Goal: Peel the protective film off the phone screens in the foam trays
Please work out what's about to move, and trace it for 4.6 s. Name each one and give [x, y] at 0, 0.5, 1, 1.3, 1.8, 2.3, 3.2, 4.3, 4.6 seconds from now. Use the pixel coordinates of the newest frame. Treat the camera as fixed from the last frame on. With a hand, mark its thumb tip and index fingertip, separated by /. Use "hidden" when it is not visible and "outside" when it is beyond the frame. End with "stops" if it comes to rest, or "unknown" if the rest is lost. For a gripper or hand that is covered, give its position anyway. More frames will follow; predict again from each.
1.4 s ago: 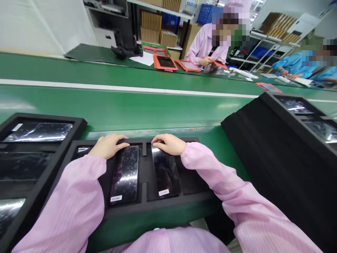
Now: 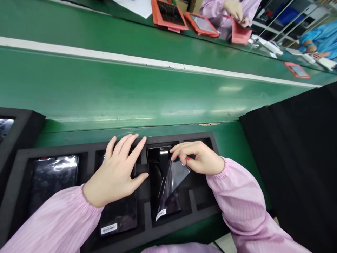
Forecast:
black foam tray with four slots: [142, 191] [142, 191] [142, 191] [142, 191] [142, 191] [142, 191] [142, 191] [142, 191] [147, 179]
black smartphone: [163, 183] [163, 183] [163, 183] [163, 183] [163, 183] [163, 183] [164, 189] [172, 194] [172, 194]
black smartphone: [118, 200] [118, 200] [118, 200] [118, 200] [118, 200] [118, 200] [120, 205] [126, 212] [126, 212]
black smartphone: [53, 184] [53, 184] [53, 184] [53, 184] [53, 184] [53, 184] [53, 184] [40, 216] [30, 233]
clear protective film with white label: [171, 184] [152, 185] [142, 202] [161, 181] [160, 191] [158, 189] [162, 189] hidden hidden
left hand: [144, 167]/[146, 138] [141, 180]/[145, 142] [148, 175]/[145, 140] [149, 168]/[145, 139] [148, 168]/[146, 137] [149, 167]/[148, 138] [140, 171]/[125, 143] [80, 197]/[49, 180] [27, 199]/[41, 182]
right hand: [187, 158]/[187, 167] [159, 190]/[141, 192] [153, 208]/[143, 220] [168, 164]/[151, 162] [156, 162]/[154, 163] [162, 161]/[158, 156] [148, 177]/[157, 151] [200, 166]/[204, 147] [209, 149]/[215, 137]

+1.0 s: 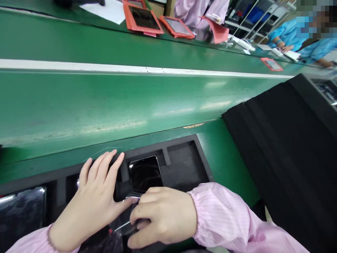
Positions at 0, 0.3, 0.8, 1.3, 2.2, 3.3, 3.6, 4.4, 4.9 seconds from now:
black foam tray with four slots: [121, 207] [121, 207] [121, 207] [121, 207] [121, 207] [121, 207] [135, 192] [155, 183] [152, 197]
black smartphone: [147, 190] [147, 190] [147, 190] [147, 190] [149, 203] [151, 212] stops
black smartphone: [100, 225] [100, 225] [100, 225] [100, 225] [100, 227] [95, 246] stops
black smartphone: [21, 218] [21, 218] [21, 218] [21, 218] [21, 218] outside outside outside outside
clear protective film with white label: [129, 221] [148, 195] [146, 209] [143, 208] [149, 206] hidden hidden hidden hidden
left hand: [132, 190]/[124, 155] [132, 183]/[124, 153] [132, 182]/[125, 151] [133, 181]/[127, 152] [123, 187]/[102, 161] [48, 235]/[6, 222] outside unknown
right hand: [136, 229]/[126, 246] [151, 176]/[132, 177] [137, 177]/[132, 180] [143, 174]/[137, 171] [130, 195]/[138, 164] [185, 173]/[187, 152] [195, 151]/[200, 138] [203, 147]/[201, 134] [206, 146]/[205, 134]

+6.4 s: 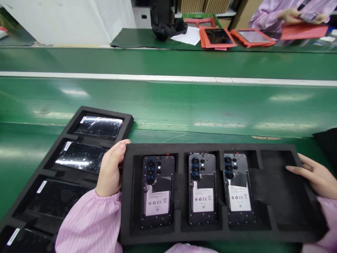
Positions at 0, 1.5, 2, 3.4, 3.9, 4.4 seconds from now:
black foam tray with four slots: [220, 191] [220, 188] [219, 188] [205, 183] [208, 189] [207, 191]
left hand: [127, 143]/[133, 145] [131, 140]/[132, 147] [133, 138]/[136, 145] [139, 139]/[137, 143] stops

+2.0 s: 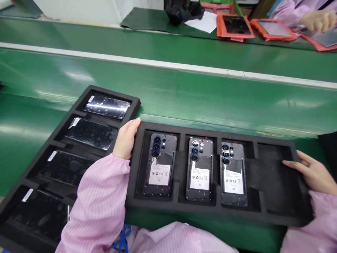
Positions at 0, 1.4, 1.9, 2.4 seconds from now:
black foam tray with four slots: [217, 174] [206, 174] [209, 176] [209, 177]
left hand: [141, 118]/[142, 127] [145, 122]/[142, 127] stops

